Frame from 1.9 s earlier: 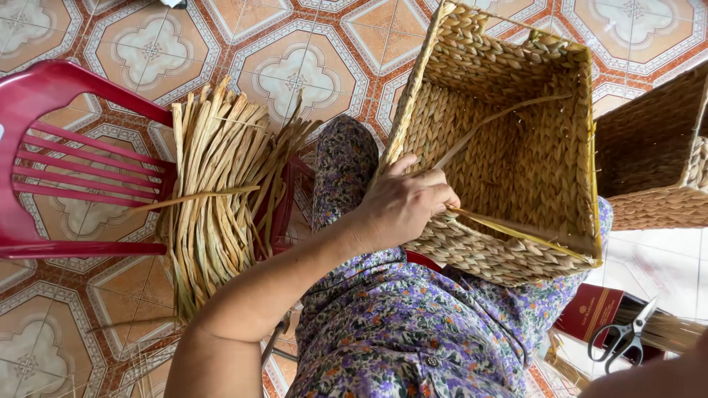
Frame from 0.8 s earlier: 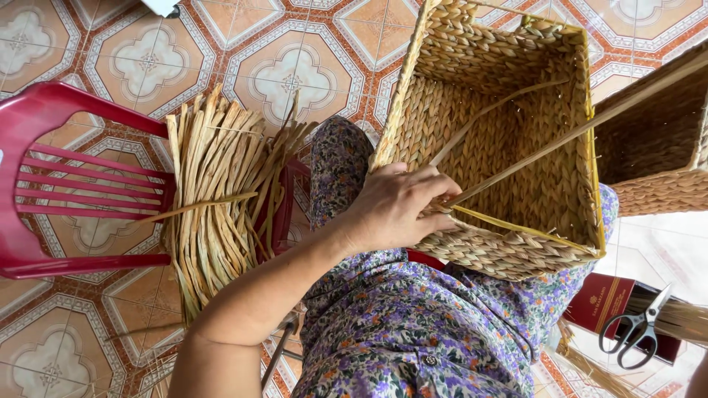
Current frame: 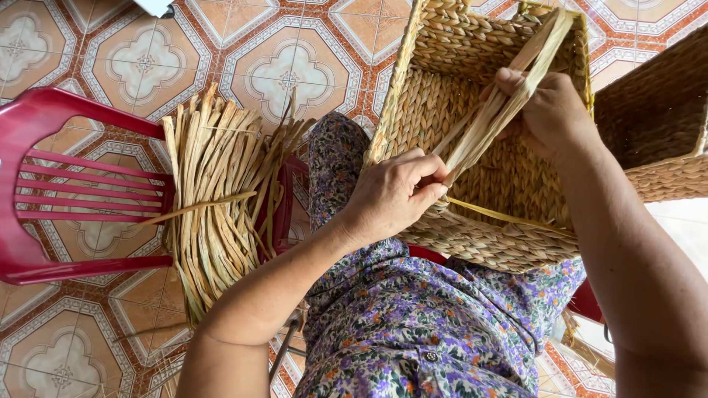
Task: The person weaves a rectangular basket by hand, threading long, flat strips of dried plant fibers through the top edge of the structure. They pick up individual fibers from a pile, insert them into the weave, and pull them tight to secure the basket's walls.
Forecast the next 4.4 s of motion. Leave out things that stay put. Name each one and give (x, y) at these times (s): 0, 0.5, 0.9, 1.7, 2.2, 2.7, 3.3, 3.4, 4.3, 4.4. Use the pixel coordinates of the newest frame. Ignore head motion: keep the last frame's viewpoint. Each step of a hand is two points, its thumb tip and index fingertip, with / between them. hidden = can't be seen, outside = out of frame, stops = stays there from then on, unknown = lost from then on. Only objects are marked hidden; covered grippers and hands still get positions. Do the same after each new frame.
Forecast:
long flat dried fiber strip: (529, 77) (532, 82) (559, 83) (568, 84) (547, 92) (484, 129) (476, 307) (458, 251) (540, 162) (564, 122)
left hand: (444, 189)/(439, 180) (445, 191)/(440, 182) (432, 204)/(430, 195) (427, 196)/(431, 183) (460, 217)/(447, 194) (452, 191)/(441, 180) (452, 194)/(441, 166) (450, 191)/(438, 164) (455, 209)/(445, 204) (454, 201)/(440, 202)
right hand: (506, 71)/(496, 88) (481, 100)/(474, 115) (473, 121)/(465, 129) (476, 117)/(466, 127) (451, 148)/(445, 165) (439, 224)/(445, 209) (447, 276)/(446, 240) (458, 277)/(452, 251) (707, 130)/(679, 120) (633, 107)/(641, 89)

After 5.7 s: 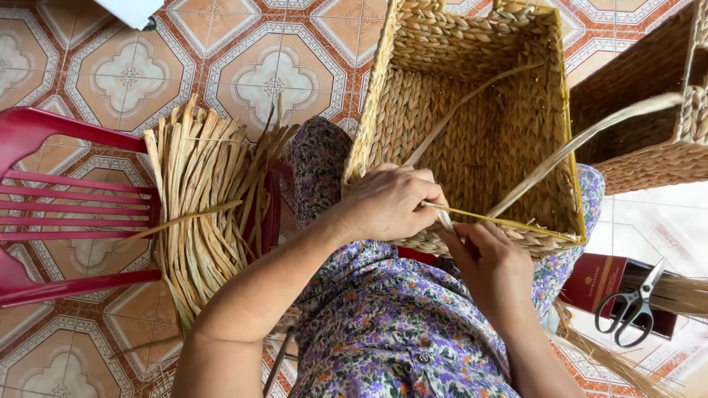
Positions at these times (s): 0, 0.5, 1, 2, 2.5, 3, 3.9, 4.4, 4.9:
long flat dried fiber strip: (564, 153) (487, 270) (507, 233) (547, 156) (475, 257) (566, 193) (538, 144) (506, 268) (523, 214)
left hand: (434, 211)/(433, 210) (429, 205)/(436, 203) (440, 217)/(451, 193) (442, 206)/(452, 195) (438, 206)/(443, 204) (445, 205)/(452, 191) (449, 211)/(442, 216) (445, 211)/(450, 210) (446, 210)/(462, 193)
right hand: (445, 240)/(456, 235) (508, 336)/(503, 317) unknown

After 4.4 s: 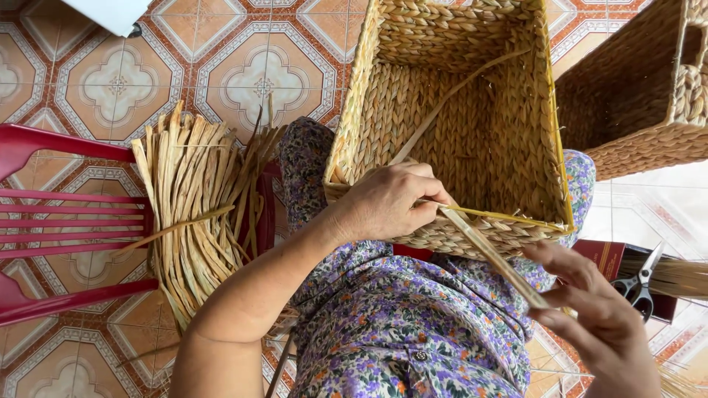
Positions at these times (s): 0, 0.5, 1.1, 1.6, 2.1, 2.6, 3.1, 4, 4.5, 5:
long flat dried fiber strip: (498, 260) (512, 204) (528, 140) (537, 134) (528, 161) (494, 269) (508, 222) (537, 123) (484, 250) (549, 183)
left hand: (434, 205)/(440, 204) (435, 204)/(449, 186) (447, 208)/(441, 208) (449, 206)/(466, 193) (450, 210)/(459, 202) (455, 217)/(457, 208) (456, 219)/(469, 201) (462, 210)/(483, 193) (451, 208)/(467, 209) (462, 211)/(469, 201)

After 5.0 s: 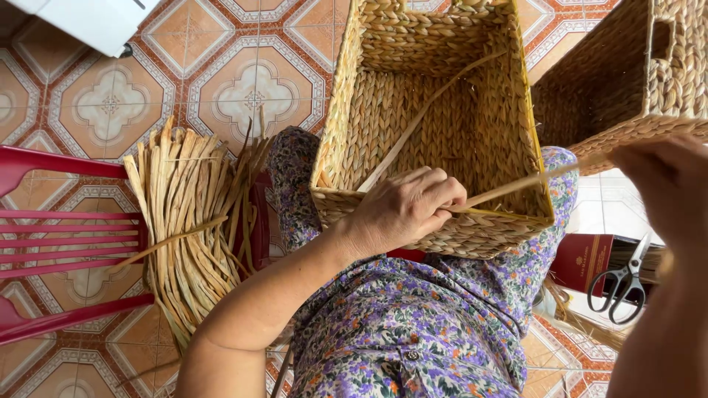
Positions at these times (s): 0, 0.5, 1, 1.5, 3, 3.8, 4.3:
long flat dried fiber strip: (537, 179) (519, 122) (513, 132) (465, 242) (544, 137) (516, 163) (475, 240)
left hand: (449, 211)/(454, 200) (457, 211)/(454, 205) (450, 200)/(467, 191) (446, 185)/(460, 187) (455, 202)/(461, 194) (458, 208)/(470, 200) (454, 216)/(464, 206)
right hand: (617, 162)/(616, 160) (553, 128)/(554, 121) (455, 249)/(461, 223) (477, 276)/(474, 273) (572, 223)/(527, 216) (462, 258)/(460, 254) (489, 271)/(476, 268)

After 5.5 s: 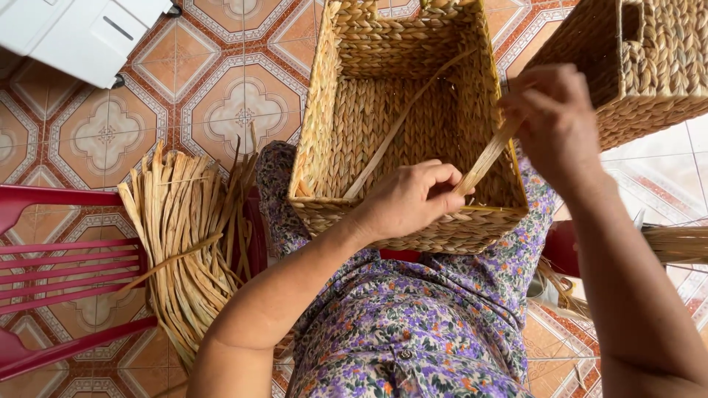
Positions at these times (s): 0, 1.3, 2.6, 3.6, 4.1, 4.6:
rectangular woven basket with yellow wire rim: (407, 124) (405, 120) (400, 112) (391, 139) (402, 117) (396, 120)
long flat dried fiber strip: (489, 155) (512, 143) (475, 159) (448, 297) (579, 292) (488, 96)
left hand: (464, 200)/(456, 190) (455, 211)/(445, 196) (449, 210)/(444, 200) (437, 202)/(421, 204) (445, 207)/(442, 199) (454, 202)/(440, 207)
right hand: (497, 118)/(498, 111) (484, 122)/(484, 124) (461, 183)/(457, 167) (513, 307)/(505, 280) (540, 278)/(521, 267) (487, 84)/(518, 31)

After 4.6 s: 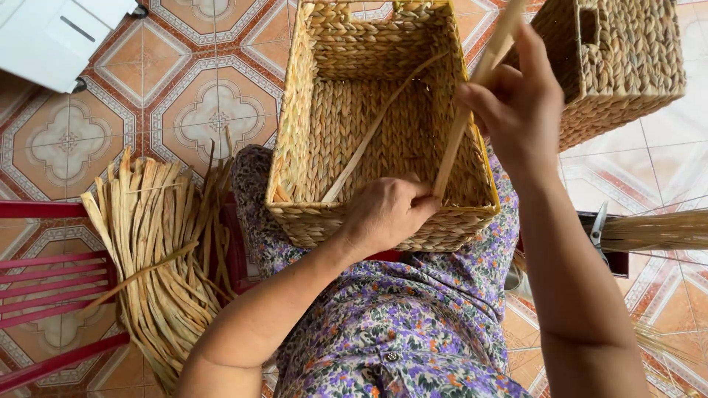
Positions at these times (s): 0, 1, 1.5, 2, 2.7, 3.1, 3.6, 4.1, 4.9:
long flat dried fiber strip: (470, 99) (480, 132) (467, 145) (440, 167) (499, 296) (554, 282) (457, 234) (458, 117) (461, 151)
left hand: (440, 204)/(426, 209) (448, 218)/(434, 209) (448, 217)/(438, 204) (445, 198)/(430, 203) (443, 196)/(425, 206) (439, 204)/(428, 195) (436, 207)/(449, 210) (452, 219)/(437, 204) (447, 220)/(438, 197)
right hand: (469, 88)/(497, 36) (484, 96)/(474, 115) (464, 111)/(453, 124) (483, 195)/(481, 175) (558, 341)/(556, 323) (527, 272)/(517, 256) (470, 255)/(462, 245) (472, 93)/(455, 68) (458, 121)/(451, 128)

